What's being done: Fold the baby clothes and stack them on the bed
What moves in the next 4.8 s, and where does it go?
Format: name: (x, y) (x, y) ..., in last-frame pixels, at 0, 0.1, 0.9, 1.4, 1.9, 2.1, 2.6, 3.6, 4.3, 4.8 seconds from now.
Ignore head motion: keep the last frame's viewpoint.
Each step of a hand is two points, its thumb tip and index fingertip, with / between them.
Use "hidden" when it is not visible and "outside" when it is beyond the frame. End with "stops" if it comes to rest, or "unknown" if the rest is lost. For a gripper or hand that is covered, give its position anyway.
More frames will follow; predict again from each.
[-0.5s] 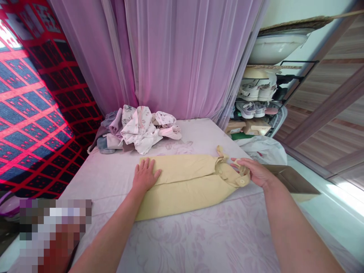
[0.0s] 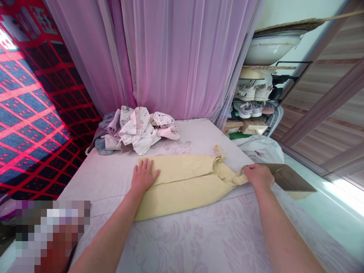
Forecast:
yellow baby garment with straps: (184, 186) (184, 185) (183, 186) (180, 184) (180, 184) (180, 184) (181, 184) (183, 180) (176, 183) (167, 185)
right hand: (245, 167)/(247, 169) (251, 166)/(253, 166) (227, 148)/(231, 144) (190, 163)/(189, 154) (193, 169)/(193, 162) (193, 175)/(190, 169) (187, 193)/(182, 186) (232, 168)/(238, 172) (199, 160)/(203, 167) (155, 176)/(157, 180)

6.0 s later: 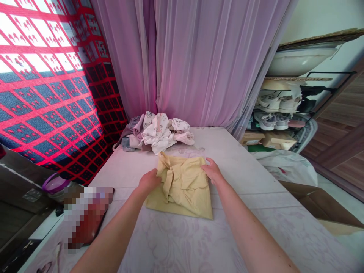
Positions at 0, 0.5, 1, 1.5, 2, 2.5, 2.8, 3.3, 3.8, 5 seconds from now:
yellow baby garment with straps: (182, 187) (192, 184) (190, 184) (179, 184) (181, 185) (181, 186) (180, 186) (180, 184) stops
left hand: (159, 178)/(158, 177) (175, 157)/(175, 152) (163, 172)/(157, 168) (159, 161)/(155, 152) (163, 177)/(159, 171) (167, 162)/(167, 165) (164, 161)/(164, 160) (160, 181)/(158, 172) (159, 191)/(157, 181) (177, 195)/(173, 181)
right hand: (202, 167)/(205, 158) (218, 185)/(220, 178) (219, 178)/(217, 178) (207, 197)/(204, 191) (195, 177)/(197, 181) (195, 160)/(194, 162) (198, 159)/(196, 160) (199, 172)/(197, 170) (205, 193)/(207, 185) (186, 195)/(185, 182)

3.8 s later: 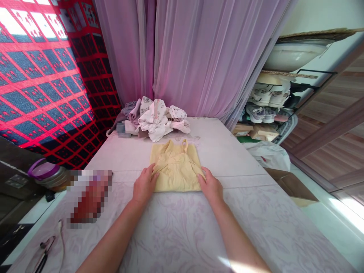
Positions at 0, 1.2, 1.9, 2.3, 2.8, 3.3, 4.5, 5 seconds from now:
left hand: (156, 174)/(155, 165) (174, 177)/(170, 165) (179, 172)/(176, 162) (183, 176)/(181, 165) (190, 187)/(189, 171) (160, 165)/(158, 161) (161, 179)/(159, 167) (165, 168)/(163, 162)
right hand: (199, 175)/(201, 169) (182, 176)/(181, 166) (193, 157)/(189, 156) (184, 143)/(182, 140) (182, 141)/(182, 141) (196, 163)/(196, 162) (199, 177)/(197, 171) (194, 168)/(191, 167)

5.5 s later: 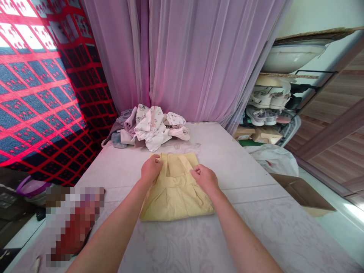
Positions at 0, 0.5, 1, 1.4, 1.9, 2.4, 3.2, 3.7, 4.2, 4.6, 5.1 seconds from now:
left hand: (161, 163)/(160, 158) (175, 188)/(169, 173) (169, 190)/(164, 176) (168, 196)/(165, 179) (169, 197)/(166, 181) (169, 197)/(166, 181) (171, 198)/(170, 183) (174, 204)/(175, 188) (165, 204)/(170, 192) (163, 222)/(167, 213) (145, 216)/(159, 202)
right hand: (191, 172)/(193, 176) (177, 172)/(176, 162) (173, 163)/(170, 158) (162, 153)/(164, 156) (162, 155)/(161, 154) (161, 159)/(162, 153) (177, 179)/(177, 167) (182, 192)/(179, 178) (185, 206)/(181, 190) (190, 221)/(183, 201) (213, 209)/(194, 194)

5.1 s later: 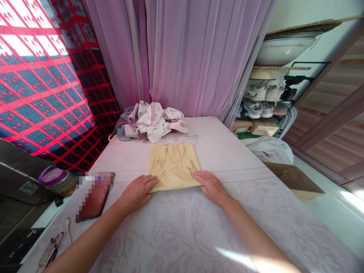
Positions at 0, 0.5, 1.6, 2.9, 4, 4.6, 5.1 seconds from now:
left hand: (148, 193)/(159, 182) (151, 171)/(150, 176) (167, 157)/(166, 152) (178, 159)/(175, 153) (161, 159)/(159, 153) (170, 158)/(168, 153) (172, 163)/(168, 156)
right hand: (205, 187)/(190, 177) (203, 172)/(200, 169) (179, 157)/(177, 150) (186, 161)/(185, 155) (175, 160)/(178, 153) (191, 160)/(193, 154) (191, 160)/(192, 154)

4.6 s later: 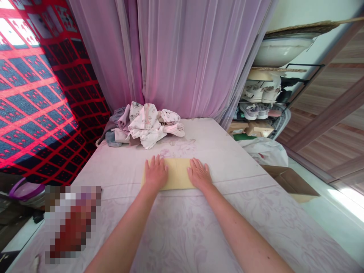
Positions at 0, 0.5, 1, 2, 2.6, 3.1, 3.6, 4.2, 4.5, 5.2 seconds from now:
yellow baby garment with straps: (176, 174) (176, 174) (176, 174) (171, 174) (176, 169) (213, 129) (211, 137) (211, 136) (211, 136) (210, 138)
left hand: (167, 166)/(164, 160) (169, 172)/(165, 163) (140, 170)/(140, 165) (142, 172)/(142, 167) (143, 173)/(143, 168) (143, 174)/(143, 170) (143, 176)/(143, 172) stops
right hand: (189, 168)/(191, 160) (189, 168)/(191, 160) (188, 164)/(187, 156) (180, 166)/(180, 161) (190, 164)/(188, 162) (216, 124)/(216, 124) (221, 140)/(223, 138) (205, 135)/(208, 132) (199, 138)/(199, 135) (210, 139)/(211, 137)

